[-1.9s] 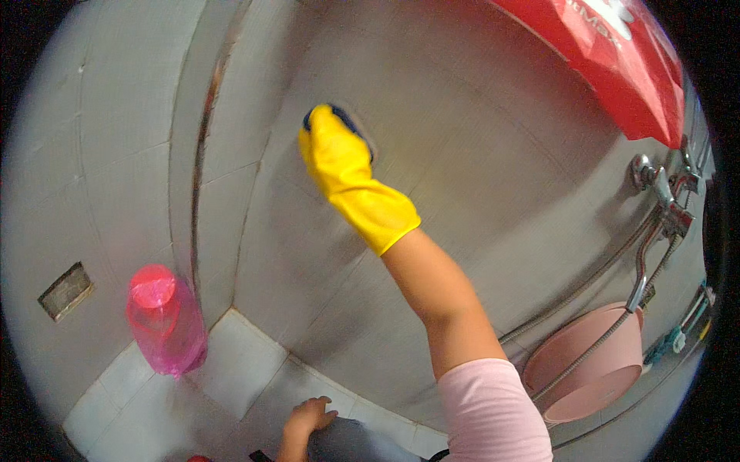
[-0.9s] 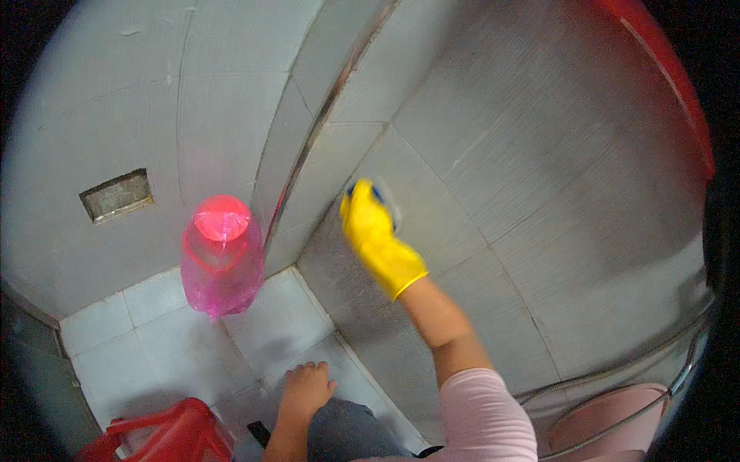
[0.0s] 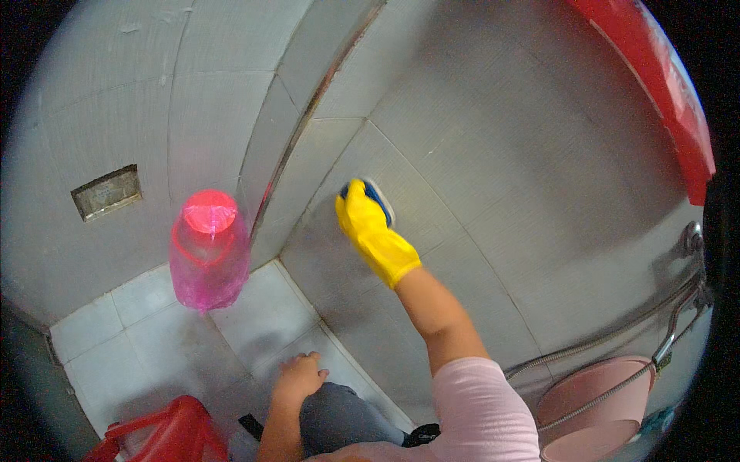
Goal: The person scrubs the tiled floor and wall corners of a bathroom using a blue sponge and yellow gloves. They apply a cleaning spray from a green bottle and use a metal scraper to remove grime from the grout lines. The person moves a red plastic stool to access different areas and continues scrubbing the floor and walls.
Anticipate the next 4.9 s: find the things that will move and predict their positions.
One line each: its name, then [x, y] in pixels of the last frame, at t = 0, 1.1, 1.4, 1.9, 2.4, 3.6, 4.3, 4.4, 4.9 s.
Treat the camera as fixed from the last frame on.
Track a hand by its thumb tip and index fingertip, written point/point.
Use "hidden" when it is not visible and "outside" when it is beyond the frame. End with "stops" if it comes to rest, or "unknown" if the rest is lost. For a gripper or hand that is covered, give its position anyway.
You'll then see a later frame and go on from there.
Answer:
blue scrub brush: [368, 202] [402, 209] [474, 287] [368, 262] [384, 243] [378, 342] [371, 359] [373, 357] [348, 298]
left hand: [333, 373]/[323, 359] [342, 382]/[333, 368] [337, 377]/[329, 363] [338, 384]/[329, 365] [344, 381]/[334, 371] [329, 381]/[321, 364] [314, 375]/[305, 361] [314, 374]/[307, 363] [380, 412]/[379, 407]
right hand: [353, 201]/[361, 198] [378, 209]/[399, 191] [455, 292]/[480, 273] [345, 259]/[354, 251] [361, 249]/[374, 228] [357, 345]/[362, 327] [347, 361]/[349, 346] [351, 359]/[355, 340] [336, 303]/[345, 282]

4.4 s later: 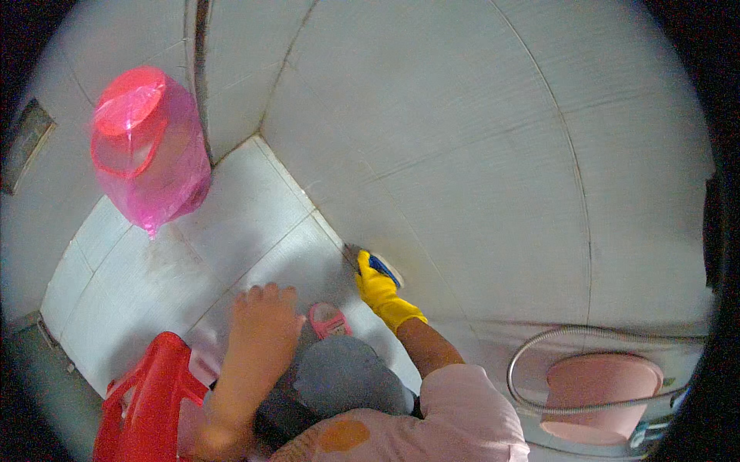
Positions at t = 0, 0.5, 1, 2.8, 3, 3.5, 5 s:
blue scrub brush: [380, 269] [351, 196] [379, 147] [314, 222] [310, 230] [327, 214] [290, 149]
left hand: [297, 321]/[288, 303] [383, 372]/[383, 361] [343, 336]/[343, 322] [375, 362]/[372, 348] [348, 354]/[350, 338] [253, 292]/[248, 273] [256, 281]/[250, 263]
right hand: [354, 270]/[359, 246] [334, 202]/[348, 173] [347, 158]/[367, 124] [309, 213]/[322, 205] [304, 221]/[318, 211] [307, 223]/[315, 220] [277, 174]/[288, 168]

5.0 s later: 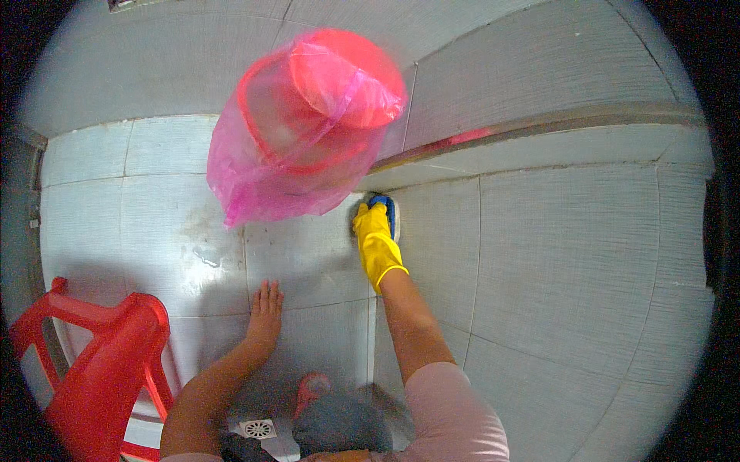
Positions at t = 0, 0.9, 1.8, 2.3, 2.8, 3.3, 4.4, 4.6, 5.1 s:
blue scrub brush: [383, 217] [417, 227] [451, 211] [509, 184] [391, 240] [392, 184] [378, 177] [389, 179] [410, 177]
left hand: [273, 313]/[278, 293] [272, 313]/[278, 292] [266, 311]/[268, 289] [269, 314]/[274, 292] [268, 315]/[271, 290] [257, 316]/[268, 287] [252, 316]/[259, 293] [259, 316]/[264, 293] [257, 314]/[263, 291]
right hand: [357, 232]/[368, 231] [399, 205]/[410, 212] [440, 212]/[452, 212] [495, 162]/[489, 168] [388, 246]/[394, 243] [394, 191]/[397, 188] [417, 192]/[394, 186] [422, 189]/[399, 189] [434, 186]/[404, 182]

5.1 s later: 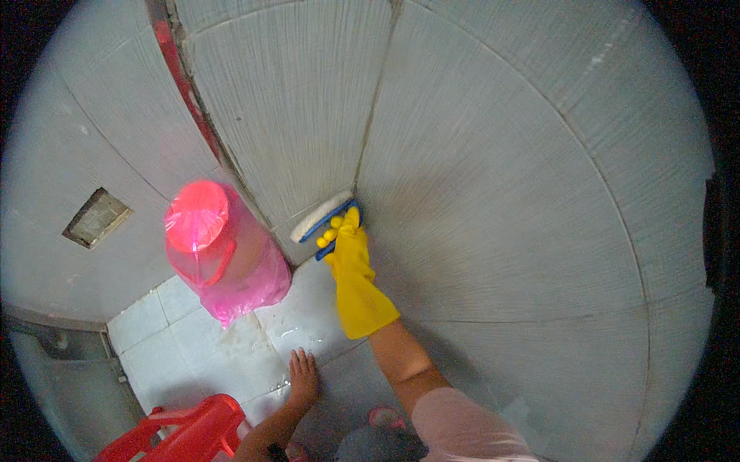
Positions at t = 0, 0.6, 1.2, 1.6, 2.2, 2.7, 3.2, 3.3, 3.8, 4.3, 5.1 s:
blue scrub brush: [326, 219] [318, 200] [307, 199] [270, 164] [283, 195] [303, 122] [303, 249] [313, 258] [332, 284] [317, 271] [314, 275]
right hand: [348, 212]/[328, 225] [344, 173]/[326, 191] [304, 184]/[325, 182] [262, 164]/[316, 144] [286, 195]/[316, 188] [314, 113]/[305, 128] [314, 248]/[312, 250] [321, 250]/[319, 256] [339, 272]/[333, 278] [324, 260]/[320, 263] [324, 265]/[322, 271]

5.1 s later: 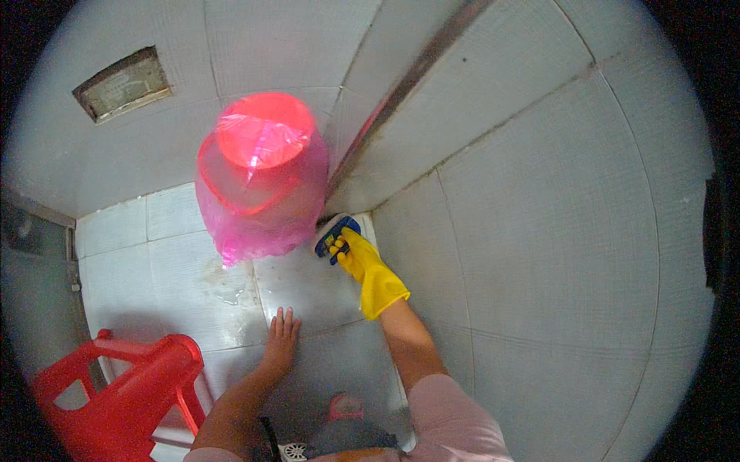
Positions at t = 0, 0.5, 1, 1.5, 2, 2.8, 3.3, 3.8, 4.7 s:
blue scrub brush: [336, 236] [343, 265] [356, 217] [327, 221] [339, 245] [329, 228] [323, 230] [325, 217] [362, 212]
left hand: [295, 338]/[300, 317] [290, 332]/[296, 312] [290, 335]/[297, 313] [293, 335]/[298, 312] [289, 336]/[297, 311] [284, 352]/[293, 314] [286, 350]/[295, 312] [279, 344]/[287, 315] [295, 348]/[300, 314]
right hand: [351, 229]/[346, 235] [358, 265]/[351, 267] [361, 217]/[355, 219] [332, 223]/[345, 226] [332, 241]/[346, 235] [350, 221]/[335, 222] [351, 219]/[339, 223] [352, 216]/[343, 216] [377, 215]/[376, 214]

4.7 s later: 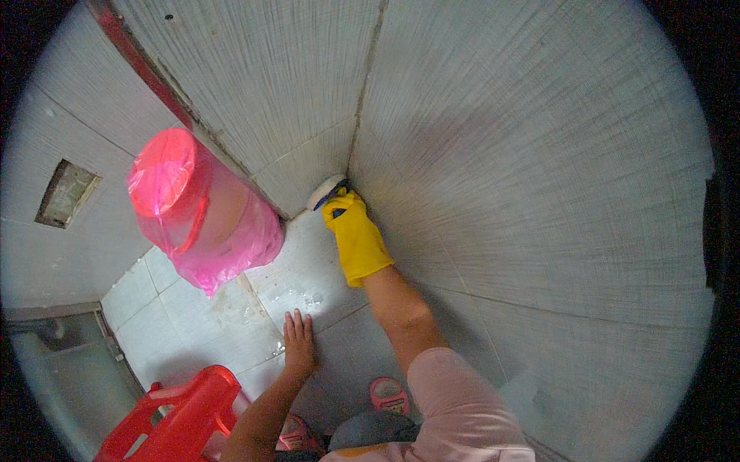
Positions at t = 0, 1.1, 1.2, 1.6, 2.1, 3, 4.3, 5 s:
blue scrub brush: [331, 194] [301, 277] [308, 278] [296, 285] [314, 273] [292, 228] [279, 219] [317, 211]
left hand: [315, 351]/[307, 317] [286, 295]/[302, 297] [294, 293]/[310, 297] [280, 303]/[295, 302] [325, 339]/[312, 324] [312, 359]/[309, 341] stops
right hand: [347, 190]/[345, 190] [314, 294]/[309, 263] [321, 297]/[326, 259] [324, 287]/[323, 289] [331, 265]/[317, 267] [305, 207]/[295, 217] [304, 192]/[289, 205] [321, 206]/[318, 203]

